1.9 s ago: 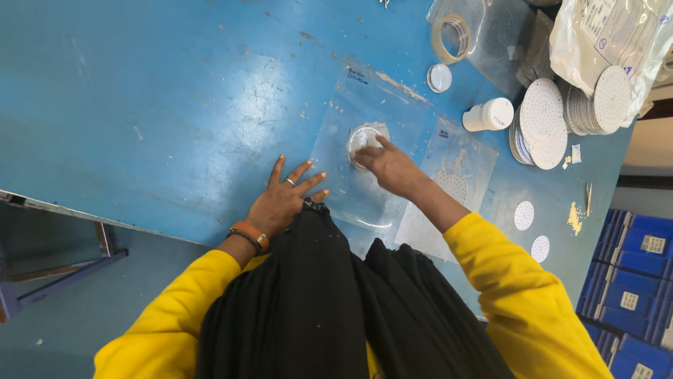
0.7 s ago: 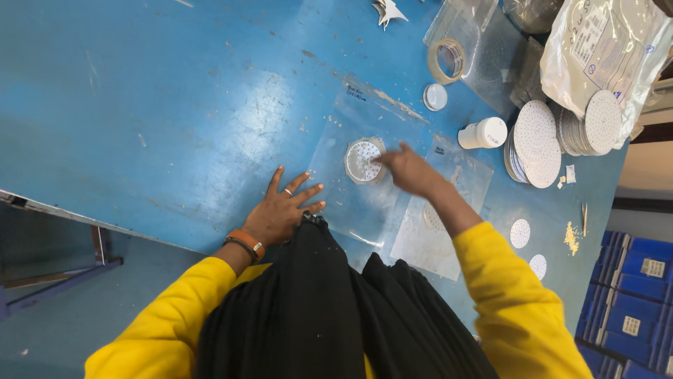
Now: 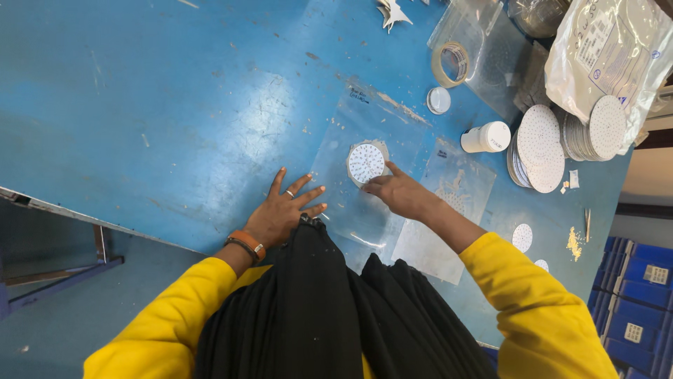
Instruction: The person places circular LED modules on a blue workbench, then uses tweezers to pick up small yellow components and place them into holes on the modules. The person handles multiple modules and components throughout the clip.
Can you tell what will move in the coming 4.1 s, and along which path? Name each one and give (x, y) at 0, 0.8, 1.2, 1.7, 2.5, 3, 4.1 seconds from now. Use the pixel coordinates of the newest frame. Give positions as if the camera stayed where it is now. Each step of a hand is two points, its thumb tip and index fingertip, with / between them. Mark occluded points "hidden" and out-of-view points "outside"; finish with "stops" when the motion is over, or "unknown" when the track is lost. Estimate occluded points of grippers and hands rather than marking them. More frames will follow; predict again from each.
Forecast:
round white LED board: (366, 163) (366, 163) (366, 163) (366, 163) (366, 163) (366, 163) (378, 231)
flat metal scraper: (368, 188) (382, 184) (373, 164) (399, 173) (472, 160) stops
clear plastic stencil sheet: (367, 165) (367, 165) (367, 165) (367, 165) (367, 165) (377, 137) (367, 167)
left hand: (299, 217)/(324, 207) (300, 218)/(325, 207) (296, 217)/(324, 206) (306, 220)/(325, 206) (337, 207)/(344, 192) (397, 138)/(397, 129) (371, 184)/(379, 174)
right hand: (390, 188)/(363, 185) (410, 192)/(377, 182) (395, 173)/(368, 165) (407, 179)/(398, 162) (476, 166)/(520, 143) (378, 209)/(396, 190) (364, 247)/(398, 225)

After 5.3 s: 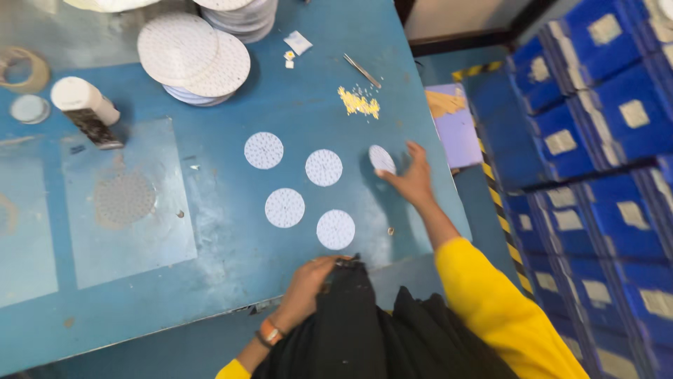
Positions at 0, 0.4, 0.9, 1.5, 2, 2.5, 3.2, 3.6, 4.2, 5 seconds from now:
metal tweezers: (363, 71) (363, 71) (363, 71) (363, 71) (363, 71) (363, 71) (363, 71) (363, 71) (367, 65) (376, 93)
left hand: (334, 285)/(344, 258) (434, 235)/(430, 217) (460, 210)/(436, 191) (451, 199)/(424, 190) (444, 189)/(417, 182) (412, 191)/(401, 185) (436, 187)/(409, 197) (411, 198)/(393, 227) (362, 178)/(352, 180) (381, 171)/(367, 172)
right hand: (375, 177)/(406, 144) (439, 176)/(446, 163) (507, 182)/(501, 177) (457, 119)/(449, 130) (411, 114)/(401, 104) (403, 139)/(380, 136) (446, 134)/(440, 142) (375, 48)/(368, 49) (367, 50)/(359, 57) (387, 83)/(388, 86)

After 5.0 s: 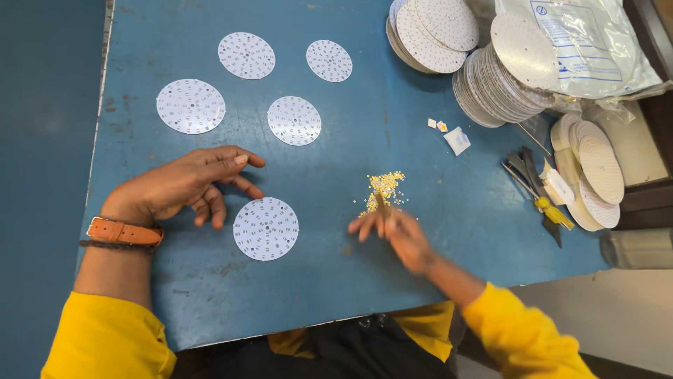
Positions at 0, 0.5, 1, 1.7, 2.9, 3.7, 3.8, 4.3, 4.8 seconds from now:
metal tweezers: (381, 208) (391, 160) (410, 262) (409, 272) (408, 263) (360, 285) (358, 280) (342, 297) (416, 226)
pile of tiny yellow LED chips: (385, 188) (374, 199) (366, 209) stops
tiny yellow LED chip: hidden hidden hidden hidden (365, 229) (301, 267) (298, 263) (288, 268) (288, 269)
left hand: (248, 153)/(260, 167) (238, 153)/(252, 163) (251, 164)/(264, 174) (266, 184)/(278, 191) (264, 193)/(276, 194) (275, 198)/(287, 189) (276, 199)/(287, 191) stops
right hand: (395, 225)/(391, 236) (401, 176)/(390, 186) (396, 261)/(394, 250) (390, 263)/(394, 256) (390, 255)/(395, 247) (342, 282)/(345, 271) (335, 280)/(339, 270) (323, 288)/(328, 280) (397, 218)/(401, 216)

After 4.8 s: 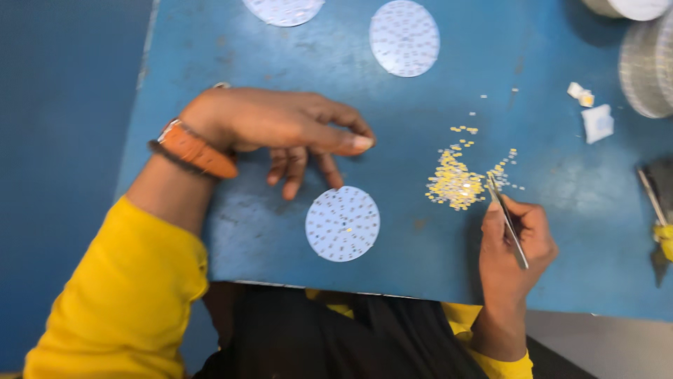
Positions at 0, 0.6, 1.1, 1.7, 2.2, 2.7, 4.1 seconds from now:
metal tweezers: (508, 221) (446, 259) (440, 258) (417, 274) (453, 262) (443, 260) (445, 246)
tiny yellow LED chip: hidden (402, 211) (402, 212) (363, 239) stops
right hand: (488, 205)/(493, 203) (427, 243)/(432, 237) (422, 243)/(431, 234) (394, 269)/(401, 255) (427, 252)/(436, 241) (422, 252)/(431, 240) (424, 235)/(434, 225)

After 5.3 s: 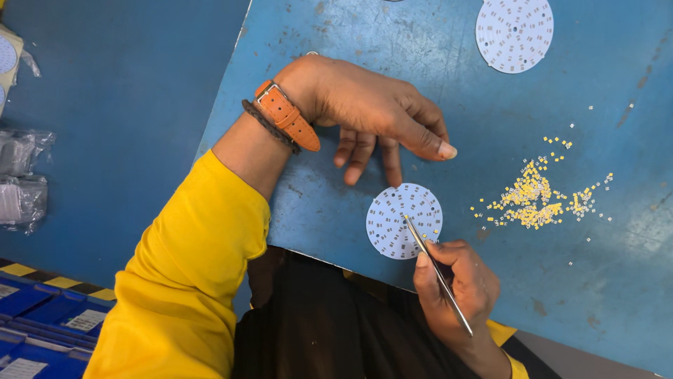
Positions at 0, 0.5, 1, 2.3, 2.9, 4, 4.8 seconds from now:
metal tweezers: (439, 276) (465, 271) (490, 270) (490, 288) (506, 258) (487, 271) (447, 273)
right hand: (420, 253)/(431, 248) (447, 248)/(459, 241) (473, 248)/(488, 241) (477, 265)/(486, 257) (486, 240)/(498, 231) (465, 249)/(478, 243) (429, 257)/(442, 250)

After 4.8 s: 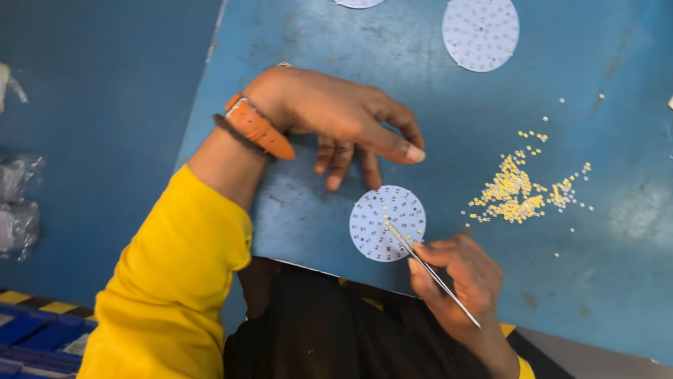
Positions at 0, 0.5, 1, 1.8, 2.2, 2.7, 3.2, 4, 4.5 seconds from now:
metal tweezers: (434, 275) (426, 261) (501, 284) (447, 298) (441, 299) (503, 271) (501, 277) (491, 279) (485, 276)
right hand: (416, 260)/(428, 251) (407, 250)/(419, 239) (481, 263)/(487, 256) (427, 283)/(439, 273) (419, 281)/(433, 272) (488, 253)/(498, 245) (473, 262)/(480, 254) (459, 269)/(470, 256) (462, 263)/(471, 251)

